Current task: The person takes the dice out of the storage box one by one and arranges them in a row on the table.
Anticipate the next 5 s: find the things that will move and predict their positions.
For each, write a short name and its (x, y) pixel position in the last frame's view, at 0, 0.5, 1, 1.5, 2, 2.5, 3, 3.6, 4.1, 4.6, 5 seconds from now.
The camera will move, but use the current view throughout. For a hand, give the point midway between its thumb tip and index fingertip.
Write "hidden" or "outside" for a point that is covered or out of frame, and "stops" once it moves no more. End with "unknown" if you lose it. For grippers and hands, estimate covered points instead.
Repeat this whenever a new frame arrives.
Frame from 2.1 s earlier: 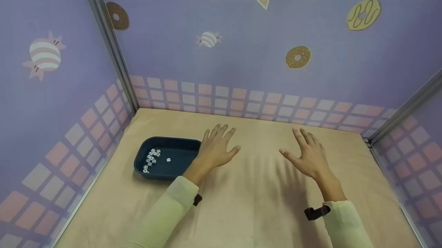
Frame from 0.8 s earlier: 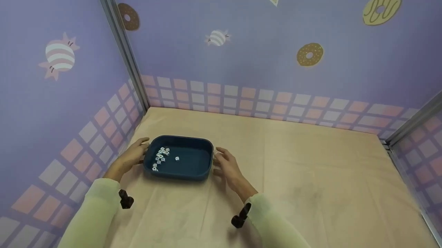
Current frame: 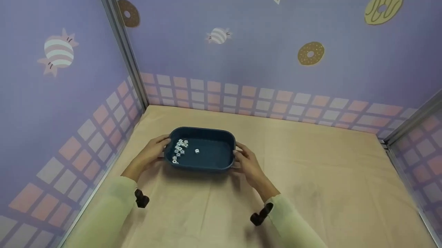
dark blue storage box: (200, 149) (229, 152) (230, 154) (230, 158) (229, 161) stops
small white die: (197, 151) (197, 151) (197, 151) (197, 151) (197, 151) (197, 151) (197, 151) (197, 151) (212, 156) (226, 161) (225, 162)
left hand: (169, 135) (197, 135) (201, 137) (200, 141) stops
right hand: (232, 144) (259, 149) (260, 151) (259, 154) (260, 157) (242, 142) (227, 148) (225, 151) (223, 154) (221, 159) (224, 161)

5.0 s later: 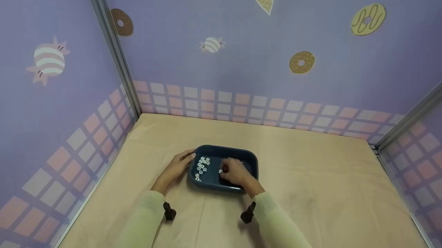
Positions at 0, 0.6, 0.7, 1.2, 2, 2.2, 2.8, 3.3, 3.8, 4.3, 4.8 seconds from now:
small white die: (220, 171) (221, 171) (222, 171) (225, 159) (262, 172) stops
right hand: (219, 169) (219, 170) (220, 169) (222, 157) (260, 171) (260, 172) (260, 173) (260, 174) (259, 174) (259, 173) (261, 157)

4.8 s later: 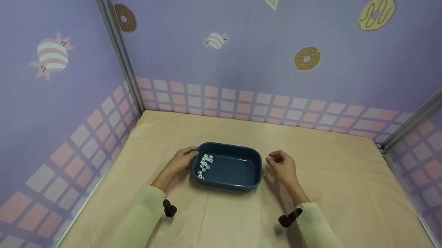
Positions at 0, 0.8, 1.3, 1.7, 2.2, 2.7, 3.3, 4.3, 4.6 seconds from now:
small white die: hidden (211, 160) (211, 160) (212, 163) (213, 164) (216, 154) (265, 156) (267, 174) (267, 174)
right hand: (264, 155) (214, 152) (209, 159) (209, 161) (211, 162) (214, 153) (261, 155) (264, 173) (263, 173)

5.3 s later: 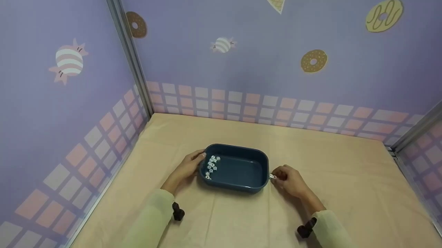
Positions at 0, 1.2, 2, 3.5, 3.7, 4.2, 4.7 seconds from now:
right hand: (270, 175) (268, 175) (270, 176) (219, 148) (217, 151) (215, 158) (216, 160)

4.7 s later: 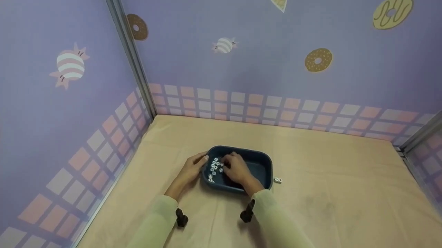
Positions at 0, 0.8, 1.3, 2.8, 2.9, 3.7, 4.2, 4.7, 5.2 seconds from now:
small white die: (222, 164) (227, 162) (272, 154) (284, 180) stops
right hand: (219, 162) (225, 159) (268, 152) (280, 179) (280, 179) (279, 179) (279, 165) (236, 157) (217, 158)

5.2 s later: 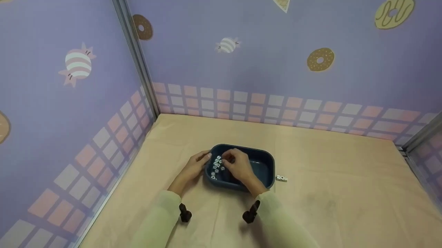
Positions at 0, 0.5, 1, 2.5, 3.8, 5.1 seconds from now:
small white die: (222, 168) (222, 168) (223, 168) (288, 167) (289, 179) (288, 180)
right hand: (220, 156) (220, 163) (220, 166) (284, 166) (285, 178) (287, 172)

